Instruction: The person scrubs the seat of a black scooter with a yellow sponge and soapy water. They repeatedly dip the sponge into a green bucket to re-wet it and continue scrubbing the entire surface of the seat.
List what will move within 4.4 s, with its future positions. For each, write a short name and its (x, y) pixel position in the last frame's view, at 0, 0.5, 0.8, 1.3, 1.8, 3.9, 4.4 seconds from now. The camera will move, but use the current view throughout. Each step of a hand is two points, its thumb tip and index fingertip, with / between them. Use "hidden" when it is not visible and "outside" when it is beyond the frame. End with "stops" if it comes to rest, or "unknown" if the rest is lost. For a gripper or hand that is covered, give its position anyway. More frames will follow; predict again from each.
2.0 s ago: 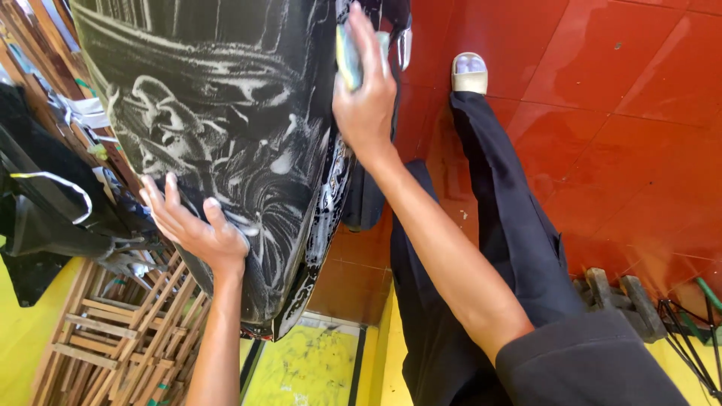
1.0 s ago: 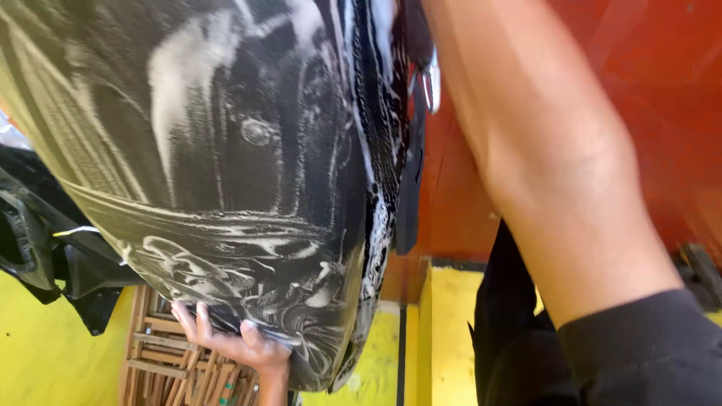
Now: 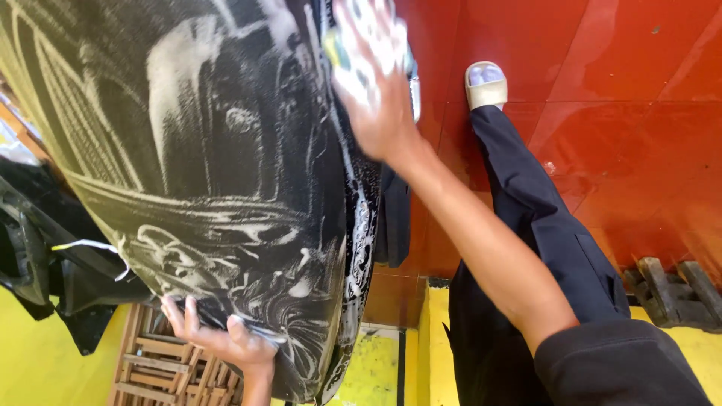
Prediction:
yellow sponge: (352, 50) (369, 93) (381, 123) outside (143, 172) (318, 295) (148, 147)
left hand: (226, 316)/(194, 297) (220, 319)/(188, 296) (223, 320)/(194, 297) (232, 321)/(199, 298) (232, 332)/(189, 321) (285, 353)/(268, 362) outside

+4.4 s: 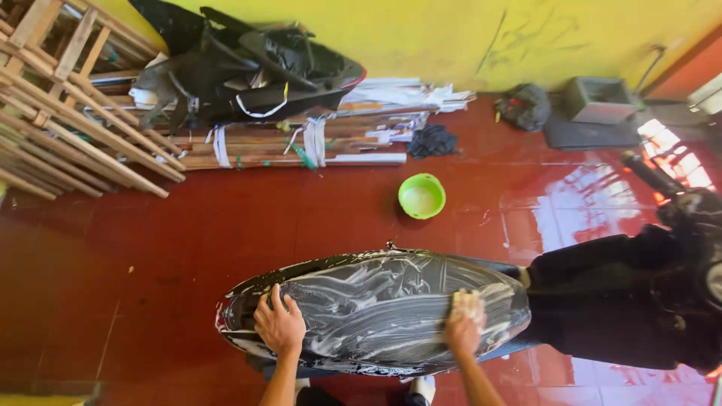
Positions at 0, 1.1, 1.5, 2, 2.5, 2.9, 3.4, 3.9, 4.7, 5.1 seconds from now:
yellow sponge: (465, 303) (409, 304) (496, 295) (372, 295) (482, 317) (367, 314) (358, 325) (354, 323) (472, 292) (356, 300)
left hand: (288, 299)/(275, 288) (293, 294)/(288, 283) stops
right hand: (452, 315)/(461, 289) (404, 315)/(403, 300) (477, 289)/(490, 280) (360, 306)/(360, 284) (468, 318)/(471, 301) (364, 327)/(371, 300) (372, 355)/(352, 325) (364, 344)/(351, 318) (455, 294)/(475, 280) (342, 312)/(346, 292)

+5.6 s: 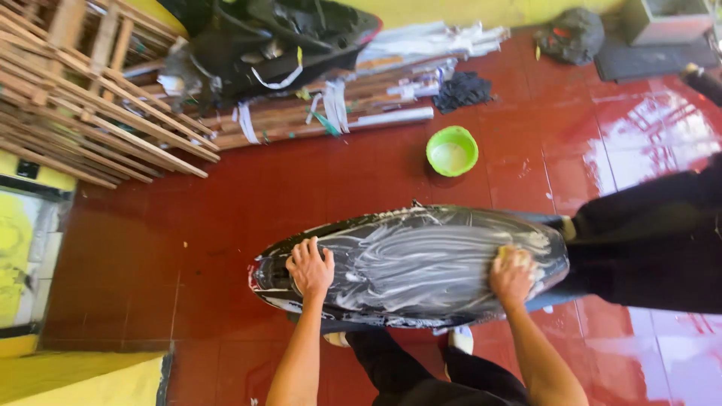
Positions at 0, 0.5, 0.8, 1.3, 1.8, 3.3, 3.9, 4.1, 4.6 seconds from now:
yellow sponge: (511, 259) (405, 245) (399, 248) (527, 248) (405, 257) (462, 263) (393, 280) (426, 274) (473, 213)
right hand: (496, 255)/(509, 242) (377, 236)/(383, 216) (389, 254)/(384, 234) (508, 244)/(527, 233) (389, 264)/(391, 241) (453, 269)/(458, 254) (393, 286)/(393, 273) (425, 294)/(412, 273) (456, 213)/(479, 213)

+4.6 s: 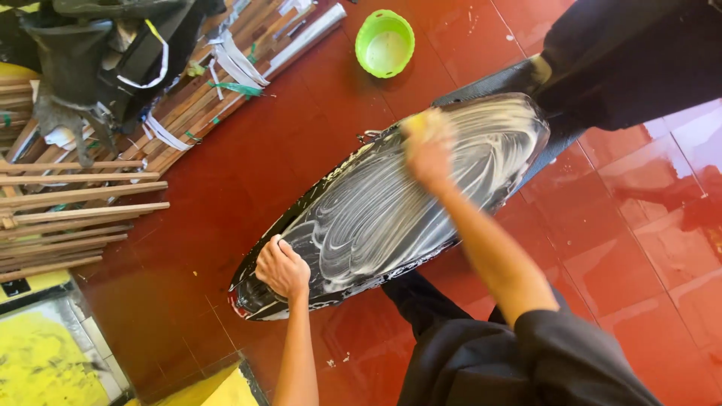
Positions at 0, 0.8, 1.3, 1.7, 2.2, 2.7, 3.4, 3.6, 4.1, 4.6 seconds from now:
yellow sponge: (422, 126) (507, 146) (329, 241) (334, 225) (281, 234) (366, 220) (321, 258) (406, 233) (427, 212) (447, 190)
left hand: (282, 242)/(279, 236) (350, 255)/(328, 244) (336, 255)/(309, 249) (365, 227)/(346, 210) (300, 238)/(288, 215) (386, 236)/(376, 210) (351, 258)/(342, 245) (431, 250)/(426, 230) (325, 264)/(314, 244) (329, 261)/(305, 243)
right hand: (404, 137)/(429, 122) (492, 164)/(490, 140) (354, 237)/(348, 219) (398, 222)/(392, 197) (410, 202)/(405, 173) (413, 198)/(408, 171) (407, 205)/(409, 176) (413, 209)/(410, 180) (338, 283)/(326, 257) (442, 194)/(436, 175)

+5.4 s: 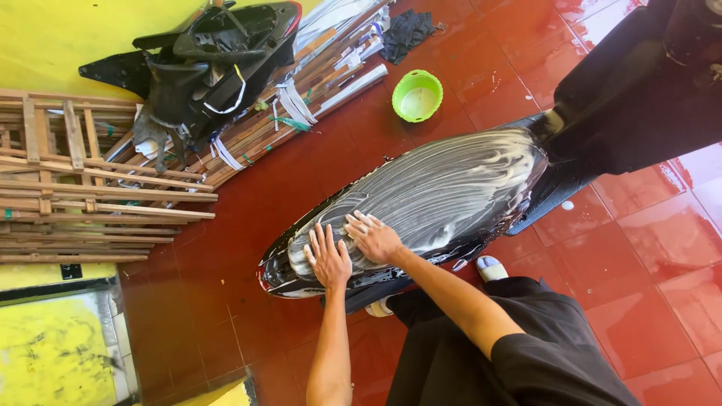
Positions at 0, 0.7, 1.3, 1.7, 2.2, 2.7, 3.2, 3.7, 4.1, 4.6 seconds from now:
yellow sponge: (361, 228) (476, 179) (365, 244) (431, 218) (315, 238) (421, 218) (398, 221) (419, 195) (488, 178) (361, 243)
left hand: (340, 241)/(327, 225) (340, 239)/(327, 225) (372, 235)/(351, 220) (448, 226)/(442, 206) (333, 234)/(312, 220) (436, 220)/(419, 200) (359, 226)/(349, 209) (328, 236)/(315, 222) (326, 237)/(315, 223) (319, 242)/(314, 225)
right hand: (355, 240)/(347, 225) (464, 175)/(474, 160) (403, 217)/(391, 199) (485, 208)/(477, 188) (481, 206)/(479, 184) (466, 199)/(480, 177) (383, 233)/(384, 209) (410, 202)/(408, 187) (473, 171)/(483, 155) (363, 249)/(351, 235)

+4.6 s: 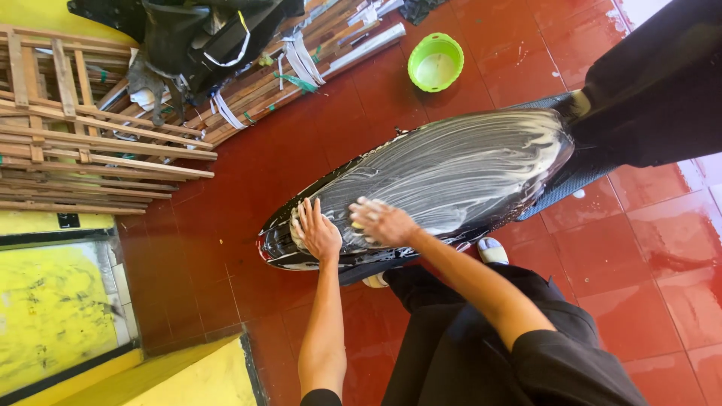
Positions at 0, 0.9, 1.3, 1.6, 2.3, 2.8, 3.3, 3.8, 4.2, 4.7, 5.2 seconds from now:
yellow sponge: (364, 220) (350, 196) (426, 204) (392, 195) (398, 193) (381, 198) (482, 137) (404, 158) (408, 196) (502, 163) (366, 210)
left hand: (321, 216)/(317, 198) (351, 205)/(341, 188) (436, 216)/(435, 194) (399, 205)/(399, 187) (420, 196)/(400, 177) (332, 208)/(319, 194) (320, 214)/(307, 200) (317, 214)/(306, 200) (314, 217)/(307, 203) (316, 216)/(308, 203) (337, 214)/(327, 198)
right hand: (366, 227)/(355, 212) (356, 200)/(356, 175) (445, 179)/(440, 166) (478, 180)/(479, 158) (478, 177)/(480, 155) (370, 212)/(363, 194) (472, 148)/(470, 127) (396, 173)/(402, 158) (403, 213)/(393, 198) (480, 166)/(496, 150) (383, 213)/(383, 181)

